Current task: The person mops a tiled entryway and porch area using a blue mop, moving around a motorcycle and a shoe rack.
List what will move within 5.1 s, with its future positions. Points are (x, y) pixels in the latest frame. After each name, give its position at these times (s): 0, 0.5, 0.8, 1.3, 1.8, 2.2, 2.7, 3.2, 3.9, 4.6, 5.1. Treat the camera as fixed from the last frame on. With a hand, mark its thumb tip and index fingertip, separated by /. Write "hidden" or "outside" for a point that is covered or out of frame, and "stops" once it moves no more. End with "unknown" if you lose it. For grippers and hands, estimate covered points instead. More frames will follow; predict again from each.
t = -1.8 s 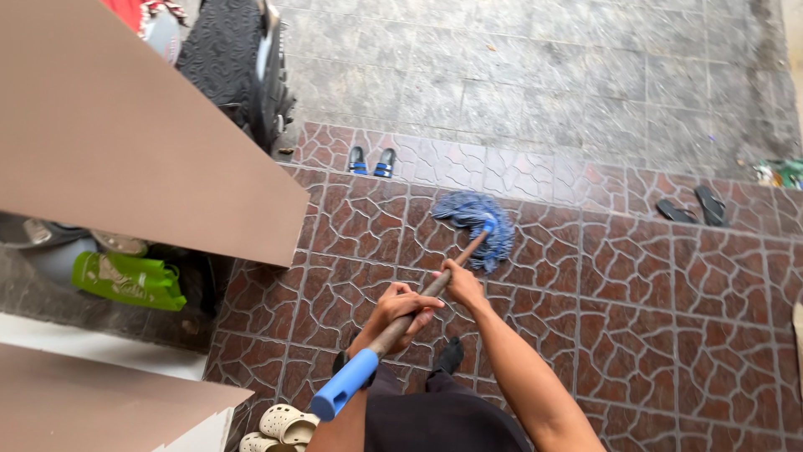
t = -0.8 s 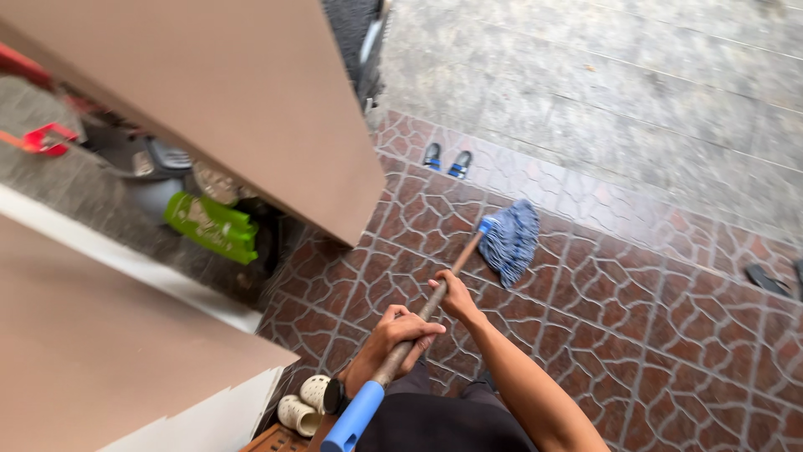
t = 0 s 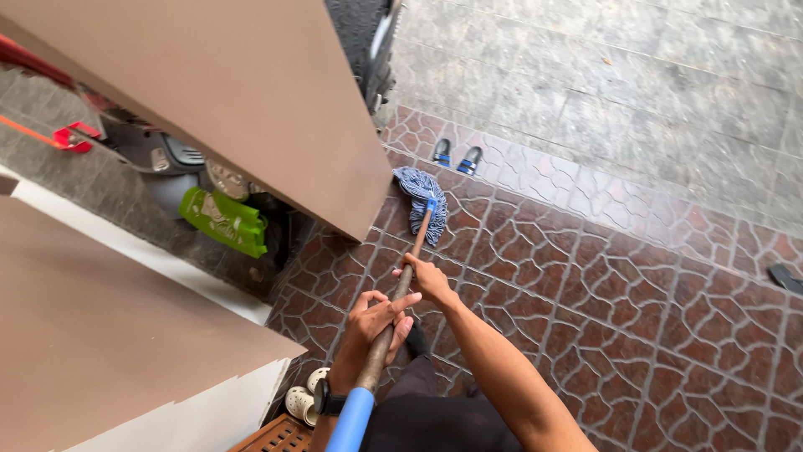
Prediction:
blue string mop with wooden handle: (404, 281) (513, 297) (540, 321) (444, 307) (377, 310) (430, 321) (522, 347) (527, 396) (399, 402) (523, 449) outside
left hand: (412, 317)/(420, 292) (515, 339)/(530, 309) (528, 351)/(541, 349) (435, 348)/(447, 344) (392, 350)/(401, 347) (449, 367)/(459, 360) (520, 395)/(535, 391) outside outside outside outside
right hand: (401, 280)/(404, 268) (499, 287)/(503, 285) (530, 305)/(541, 309) (439, 290)/(448, 292) (365, 296)/(373, 292) (409, 309)/(419, 306) (505, 325)/(515, 326) (521, 364)/(527, 363) (387, 371)/(398, 368) (518, 410)/(521, 408) (490, 420)/(500, 421)

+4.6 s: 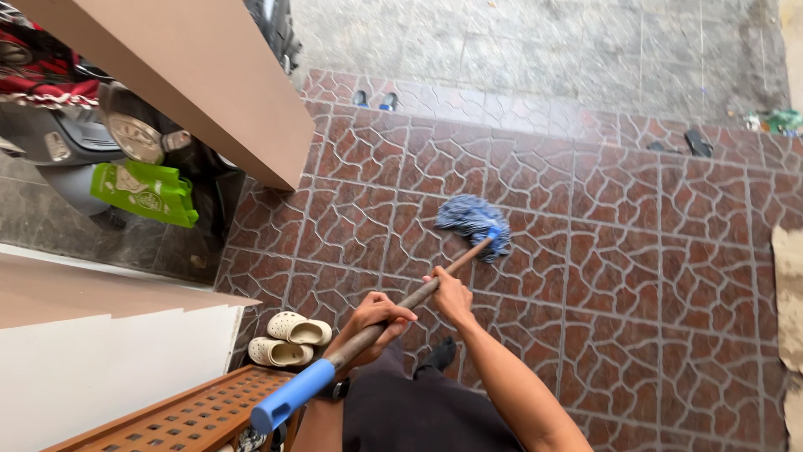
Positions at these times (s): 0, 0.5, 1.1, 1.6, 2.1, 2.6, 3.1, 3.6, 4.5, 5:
blue string mop with wooden handle: (424, 291) (409, 313) (308, 323) (315, 320) (448, 307) (459, 302) (348, 292) (259, 353) (368, 234) (376, 263)
left hand: (403, 327)/(411, 320) (377, 350)/(390, 346) (294, 378)/(302, 371) (273, 363)/(278, 357) (426, 339)/(436, 336) (443, 330)/(451, 329) (334, 334)/(342, 330) (226, 387)/(231, 382) (388, 229)/(387, 223) (397, 278)/(398, 272)
right hand: (427, 279)/(432, 280) (409, 300)/(420, 302) (305, 310)/(319, 307) (319, 316)/(332, 311) (449, 297)/(454, 301) (457, 291)/(466, 296) (346, 285)/(359, 287) (277, 352)/(285, 346) (372, 239)/(365, 242) (374, 264)/(368, 261)

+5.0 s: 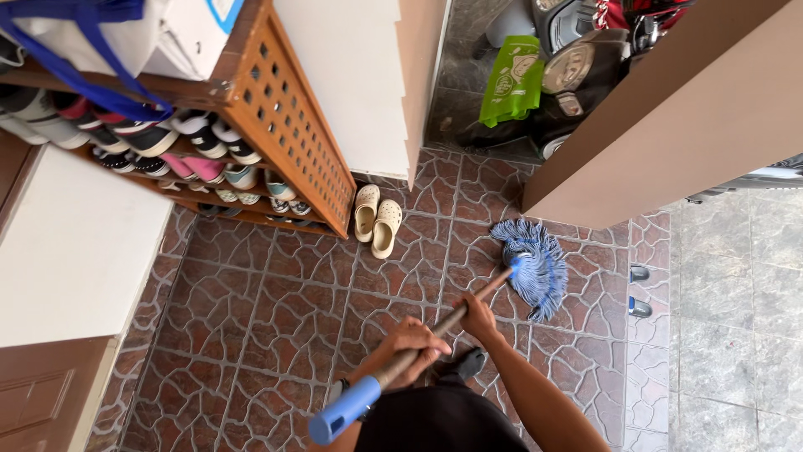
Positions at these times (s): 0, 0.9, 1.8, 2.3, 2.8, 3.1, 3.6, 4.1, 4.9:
blue string mop with wooden handle: (455, 315) (357, 333) (542, 359) (483, 388) (354, 414) (332, 429) (403, 424) (536, 397) (404, 426)
left hand: (442, 352)/(449, 354) (351, 390)/(355, 386) (542, 403)/(544, 404) outside outside outside outside outside outside
right hand: (453, 305)/(457, 298) (357, 319)/(368, 312) (535, 341)/(540, 329) (476, 356)/(479, 351) (359, 389)/(363, 373) (329, 406)/(342, 398) (410, 392)/(405, 384) (528, 364)/(532, 357) (418, 393)/(412, 386)

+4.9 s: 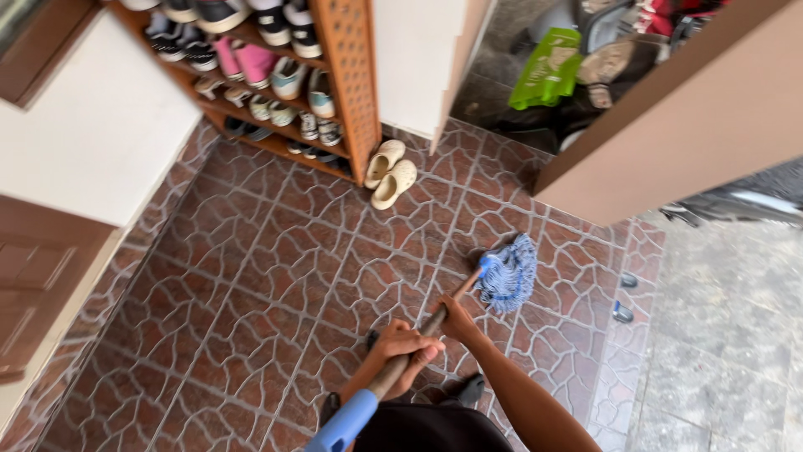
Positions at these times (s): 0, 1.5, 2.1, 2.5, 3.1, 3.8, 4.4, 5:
blue string mop with wooden handle: (435, 320) (506, 375) (465, 390) (364, 379) (307, 422) (479, 433) outside (339, 424)
left hand: (436, 350)/(445, 349) (508, 423)/(519, 422) (456, 439)/(467, 436) (345, 445)/(357, 439) outside outside outside outside
right hand: (438, 312)/(433, 305) (500, 360)/(500, 351) (462, 371)/(464, 360) (371, 352)/(372, 344) (314, 394)/(316, 385) (479, 406)/(478, 396) (460, 423)/(465, 416) (348, 386)/(350, 380)

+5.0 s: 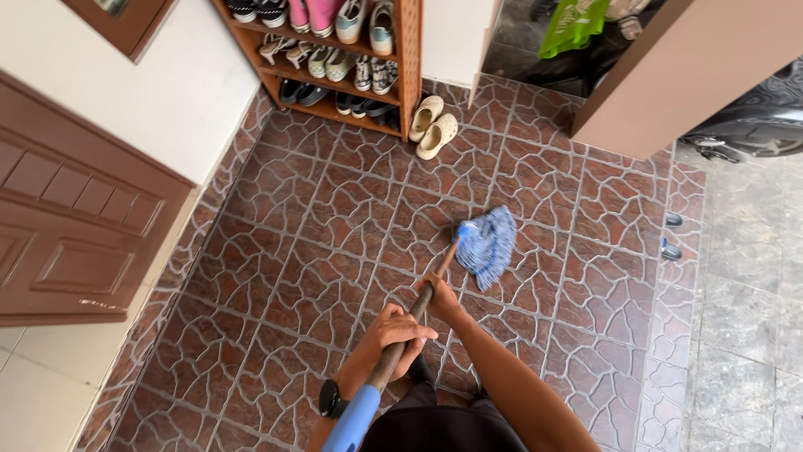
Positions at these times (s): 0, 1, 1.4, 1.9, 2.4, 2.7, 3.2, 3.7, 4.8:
blue string mop with wooden handle: (423, 299) (476, 362) (542, 368) (555, 400) (443, 386) (392, 389) (369, 447) (451, 447) outside
left hand: (425, 339)/(434, 338) (507, 416)/(516, 414) (554, 415)/(559, 417) (554, 450)/outside (442, 447)/outside outside outside outside outside
right hand: (419, 290)/(421, 283) (464, 350)/(460, 338) (532, 353)/(532, 342) (542, 381)/(545, 371) (442, 361)/(441, 354) (387, 365)/(390, 349) (359, 417)/(368, 407) (449, 411)/(442, 394) (473, 449)/(477, 442)

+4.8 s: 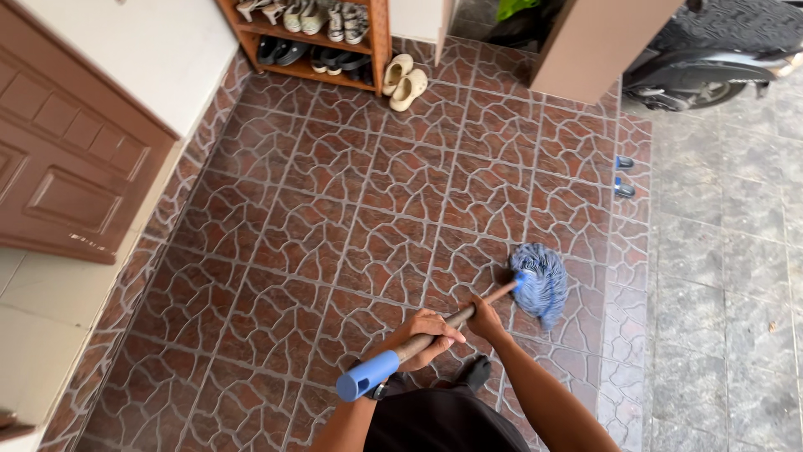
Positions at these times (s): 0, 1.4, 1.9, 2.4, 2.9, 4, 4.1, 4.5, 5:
blue string mop with wooden handle: (462, 316) (408, 318) (482, 337) (504, 390) (430, 387) (329, 402) (339, 405) (415, 403) (500, 409)
left hand: (452, 341)/(462, 342) (424, 347)/(427, 347) (496, 378)/(499, 379) (499, 432)/(506, 433) (415, 444)/(424, 448) (335, 450)/(343, 450) outside outside outside
right hand: (460, 306)/(463, 299) (402, 313)/(400, 304) (477, 325)/(476, 314) (506, 374)/(507, 364) (434, 364)/(435, 358) (325, 385)/(333, 376) (338, 386)/(346, 376) (406, 380)/(410, 369) (494, 386)/(492, 378)

